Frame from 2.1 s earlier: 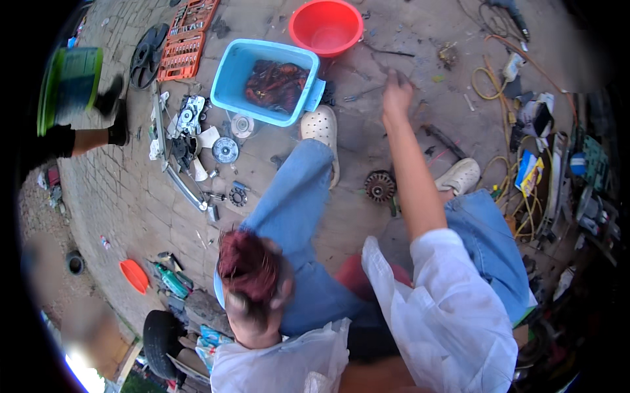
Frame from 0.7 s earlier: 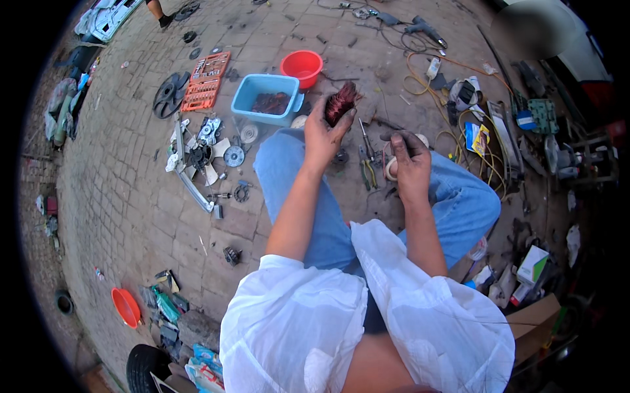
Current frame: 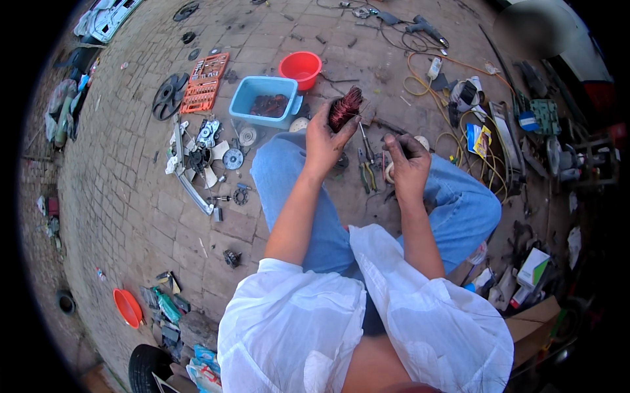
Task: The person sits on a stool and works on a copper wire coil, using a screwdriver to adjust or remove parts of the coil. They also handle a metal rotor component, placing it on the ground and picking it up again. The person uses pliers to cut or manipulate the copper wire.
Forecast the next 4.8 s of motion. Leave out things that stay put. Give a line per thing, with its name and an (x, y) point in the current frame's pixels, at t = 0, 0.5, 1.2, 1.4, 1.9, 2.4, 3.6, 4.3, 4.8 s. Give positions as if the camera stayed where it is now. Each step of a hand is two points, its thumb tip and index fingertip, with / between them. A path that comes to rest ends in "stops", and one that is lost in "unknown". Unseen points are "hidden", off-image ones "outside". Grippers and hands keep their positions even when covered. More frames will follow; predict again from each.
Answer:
copper wire coil: (345, 108) (343, 108) (341, 108) (347, 111) (352, 111) (354, 115) (364, 140) (348, 136) (352, 140)
left hand: (357, 120)/(344, 103) (355, 119)/(344, 103) (353, 120)/(340, 103) (357, 126)/(342, 106) (358, 130)/(343, 105) (362, 133)/(351, 108) (363, 143)/(371, 138) (357, 146)/(344, 142) (352, 133)/(356, 144)
right hand: (387, 140)/(389, 145) (389, 140)/(391, 149) (380, 142)/(384, 145) (375, 136)/(379, 132) (368, 135)/(369, 133) (370, 133)/(374, 128) (384, 135)/(376, 137) (371, 144)/(370, 141) (362, 156)/(358, 159)

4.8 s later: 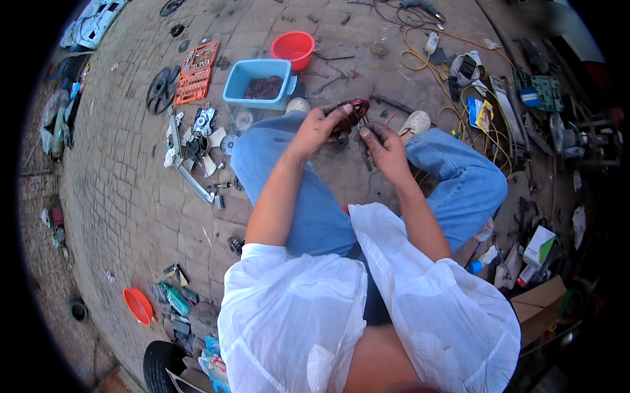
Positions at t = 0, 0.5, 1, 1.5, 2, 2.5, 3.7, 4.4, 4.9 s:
copper wire coil: (349, 115) (347, 112) (344, 111) (345, 112) (346, 112) (351, 113) (345, 131) (352, 165) (365, 141)
round metal rotor: (340, 137) (340, 137) hidden hidden hidden hidden (366, 151) (350, 145) (345, 173)
left hand: (349, 108)/(354, 119) (337, 101)/(349, 118) (329, 99)/(352, 111) (328, 99)/(355, 113) (330, 97)/(358, 112) (338, 100)/(359, 115) (346, 119)/(345, 138) (368, 159)/(351, 171) (363, 123)/(374, 141)
right hand: (361, 132)/(357, 135) (359, 123)/(354, 126) (353, 125)/(359, 102) (350, 126)/(356, 102) (354, 129)/(354, 103) (360, 129)/(356, 108) (367, 132)/(372, 130) (367, 143)/(371, 142) (382, 151)/(388, 138)

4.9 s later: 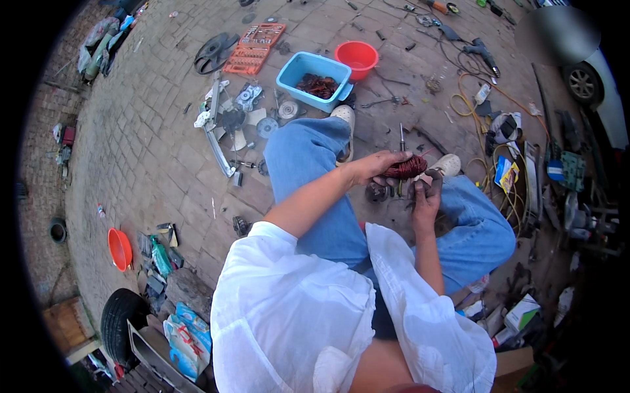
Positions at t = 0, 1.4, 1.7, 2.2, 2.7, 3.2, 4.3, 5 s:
copper wire coil: (405, 168) (406, 166) (406, 160) (403, 182) (399, 155) (401, 172) (409, 184) (405, 172)
round metal rotor: (377, 192) (375, 188) (375, 188) (407, 168) (390, 187) (385, 191) (367, 200) (381, 192)
left hand: (409, 151)/(412, 170) (415, 168)/(408, 167) (414, 166)/(407, 163) (404, 193)/(399, 169) (403, 169)/(389, 147) (404, 165)/(400, 156) (413, 185)/(416, 174) (410, 187)/(395, 161)
right hand: (417, 182)/(425, 171) (419, 169)/(416, 161) (416, 173)/(412, 163) (426, 149)/(425, 151) (416, 177)/(410, 174) (402, 175)/(397, 171) (406, 188)/(396, 185) (442, 125)/(440, 134)

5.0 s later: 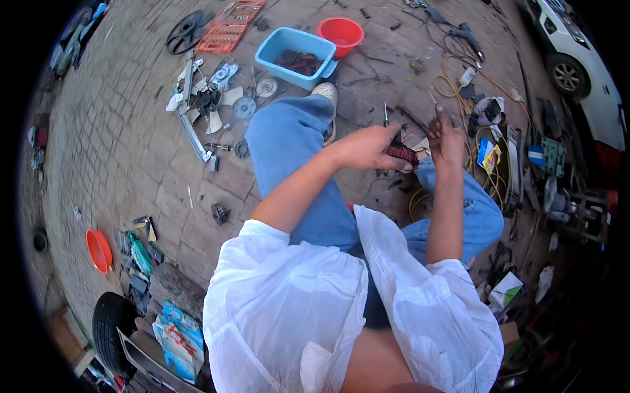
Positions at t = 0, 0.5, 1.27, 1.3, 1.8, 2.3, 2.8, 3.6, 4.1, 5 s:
copper wire coil: (401, 154) (404, 144) (380, 135) (381, 136) (401, 145) (392, 166) (389, 128) (385, 142) (394, 170) (399, 155)
round metal rotor: (372, 174) (391, 166) (394, 152) (395, 153) (361, 162) (393, 150) (398, 158) (380, 167) (381, 173) (381, 183)
left hand: (407, 170)/(389, 143) (409, 139)/(400, 139) (386, 148)/(365, 126) (387, 148)/(366, 127) (404, 141)/(397, 131) (397, 180)/(388, 160) (401, 133)/(379, 128) (390, 154)/(372, 134) (395, 166)/(394, 156) (399, 148)/(399, 149)
right hand: (438, 108)/(435, 117) (398, 169)/(390, 165) (397, 150)/(405, 139) (400, 152)/(409, 139) (372, 170)/(372, 161) (435, 127)/(433, 127) (416, 179)/(413, 175) (402, 159)/(399, 159) (387, 167)/(380, 166) (393, 170)/(385, 171)

